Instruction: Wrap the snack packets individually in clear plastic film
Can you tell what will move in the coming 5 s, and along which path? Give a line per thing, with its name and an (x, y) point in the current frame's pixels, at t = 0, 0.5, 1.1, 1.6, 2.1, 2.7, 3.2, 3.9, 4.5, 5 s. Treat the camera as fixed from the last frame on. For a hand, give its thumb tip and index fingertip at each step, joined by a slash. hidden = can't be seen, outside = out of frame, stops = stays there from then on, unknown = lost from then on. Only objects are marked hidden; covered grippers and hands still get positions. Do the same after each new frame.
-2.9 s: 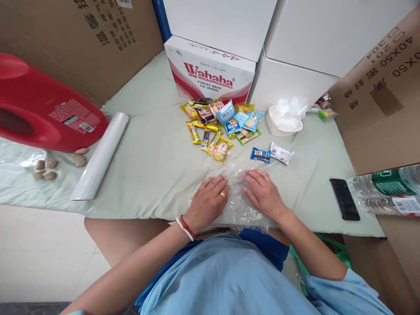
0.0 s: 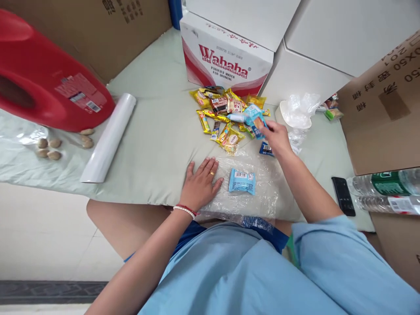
clear plastic film sheet: (241, 186) (241, 187) (240, 187) (238, 188) (241, 189) (239, 191) (239, 191) (244, 179) (246, 178) (248, 177)
blue cracker packet: (258, 124) (244, 181) stops
right hand: (258, 122)/(256, 127) (242, 194)/(241, 178) (240, 189)/(236, 173) (241, 190)/(237, 176) (260, 193)/(258, 185) (246, 193)/(244, 180) (264, 220)/(254, 214) (273, 183)/(274, 193) (260, 166)/(249, 158) (249, 151)/(249, 155)

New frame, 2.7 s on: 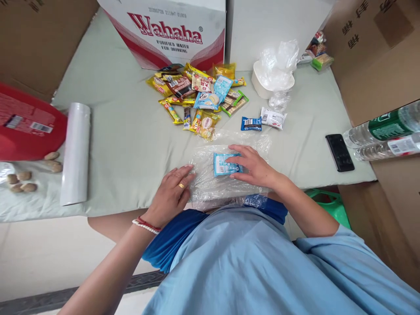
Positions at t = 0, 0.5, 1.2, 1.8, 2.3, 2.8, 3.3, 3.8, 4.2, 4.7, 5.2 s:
clear plastic film sheet: (226, 175) (227, 175) (227, 162) (230, 161) (233, 159) (234, 158) (227, 164) (224, 162) (232, 163) (239, 164) (238, 164)
light blue cracker packet: (227, 166) (227, 165) (227, 165) (227, 165) (228, 163) (229, 163) (223, 164) (218, 162) (224, 163) stops
blue cracker packet: (228, 164) (228, 163) (228, 163) (228, 163) (229, 161) (230, 161) (223, 162) (219, 161) (224, 161) (228, 161) (228, 161)
left hand: (188, 188)/(199, 174) (193, 199)/(197, 190) (193, 156)/(191, 158) (216, 185)/(227, 181) (225, 169)/(232, 162) (228, 162)/(231, 159) (218, 161)/(222, 162) (206, 147)/(201, 152) (223, 158)/(223, 161) (236, 168)/(236, 161) (234, 171)/(234, 159)
right hand: (231, 176)/(226, 163) (257, 196)/(247, 193) (259, 159)/(262, 168) (244, 144)/(229, 139) (229, 131)/(231, 135) (223, 131)/(229, 137) (229, 165)/(217, 157) (225, 171)/(214, 167) (226, 172)/(220, 172) (255, 143)/(256, 137) (249, 160)/(251, 152)

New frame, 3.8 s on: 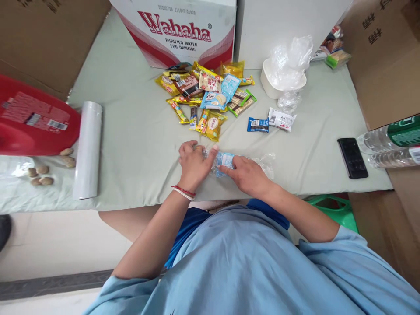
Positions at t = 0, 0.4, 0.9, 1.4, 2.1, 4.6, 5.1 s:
clear plastic film sheet: (228, 164) (237, 165) (244, 167) (243, 166) (229, 163) (325, 52) (323, 56)
light blue cracker packet: (223, 164) (228, 165) (232, 164) (231, 164) (228, 163) (325, 52) (323, 56)
blue cracker packet: (224, 162) (229, 163) (233, 163) (232, 162) (227, 161) (325, 54) hidden
left hand: (211, 148)/(206, 153) (228, 160)/(228, 163) (241, 171)/(241, 163) (238, 174)/(239, 161) (219, 161)/(216, 158) unknown
right hand: (229, 173)/(219, 168) (230, 174)/(225, 174) (262, 146)/(263, 139) (254, 163)/(257, 155) (232, 156)/(231, 156) (316, 56)/(330, 52) (352, 46)/(344, 51)

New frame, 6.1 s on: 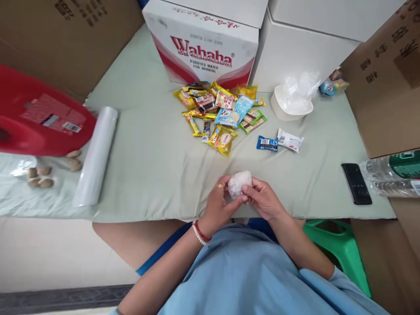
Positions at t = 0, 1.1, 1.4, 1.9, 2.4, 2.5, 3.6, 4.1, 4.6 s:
clear plastic film piece: (240, 185) (232, 188) (237, 192) (226, 187) (239, 184) (243, 181) (251, 186) (254, 191) (237, 198)
left hand: (246, 199)/(235, 179) (233, 192)/(215, 180) (228, 191)/(224, 190) (219, 188)/(213, 182) (221, 189)/(213, 178) (220, 188)/(213, 178) (229, 187)/(223, 181) (248, 195)/(241, 192) (205, 196)/(200, 198)
right hand: (241, 188)/(239, 189) (251, 194)/(248, 198) (263, 187)/(259, 184) (265, 189)/(266, 190) (268, 188)/(269, 188) (275, 187)/(276, 188) (243, 192)/(236, 194) (249, 195)/(243, 196) (273, 213)/(265, 214)

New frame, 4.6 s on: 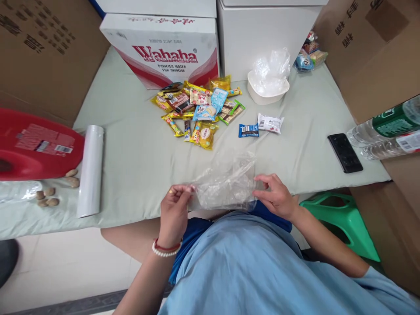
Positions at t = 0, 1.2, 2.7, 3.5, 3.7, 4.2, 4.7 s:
clear plastic film piece: (224, 186) (239, 181) (233, 176) (231, 175) (224, 173) (226, 175) (223, 174)
yellow cake packet: (206, 135) (206, 135) (234, 162) (233, 189) (232, 191) (246, 187) (244, 189)
left hand: (190, 188)/(187, 191) (212, 168)/(212, 165) (216, 175)/(212, 158) (209, 174)/(203, 157) (210, 174)/(203, 156) (202, 173)/(201, 162) (190, 141)/(190, 145)
right hand: (260, 194)/(252, 196) (256, 155)/(253, 155) (235, 171)/(226, 157) (234, 148)/(234, 147) (231, 203)/(221, 182) (248, 193)/(240, 180) (248, 194)/(239, 182)

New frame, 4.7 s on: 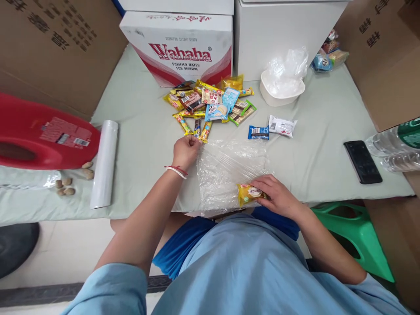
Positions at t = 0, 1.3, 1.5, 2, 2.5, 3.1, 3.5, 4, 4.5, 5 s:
clear plastic film piece: (230, 175) (236, 174) (234, 174) (233, 175) (233, 175) (236, 172) stops
yellow cake packet: (251, 192) (240, 157) (231, 162) (232, 163) (236, 161) (235, 163) stops
small light blue snack packet: (230, 98) (230, 98) (230, 98) (230, 98) (230, 98) (230, 98) (233, 103) (243, 97) (234, 160) (231, 162)
left hand: (199, 140)/(200, 144) (221, 175)/(213, 157) (220, 176)/(211, 158) (219, 177)/(208, 158) (218, 179)/(211, 161) stops
right hand: (256, 198)/(247, 185) (243, 164)/(232, 153) (239, 168)/(228, 155) (227, 178)/(226, 158) (228, 182)/(222, 162) (230, 109)/(223, 95) (239, 95)/(239, 95) (251, 92)/(254, 94) (242, 158)/(240, 152) (233, 172)/(227, 155)

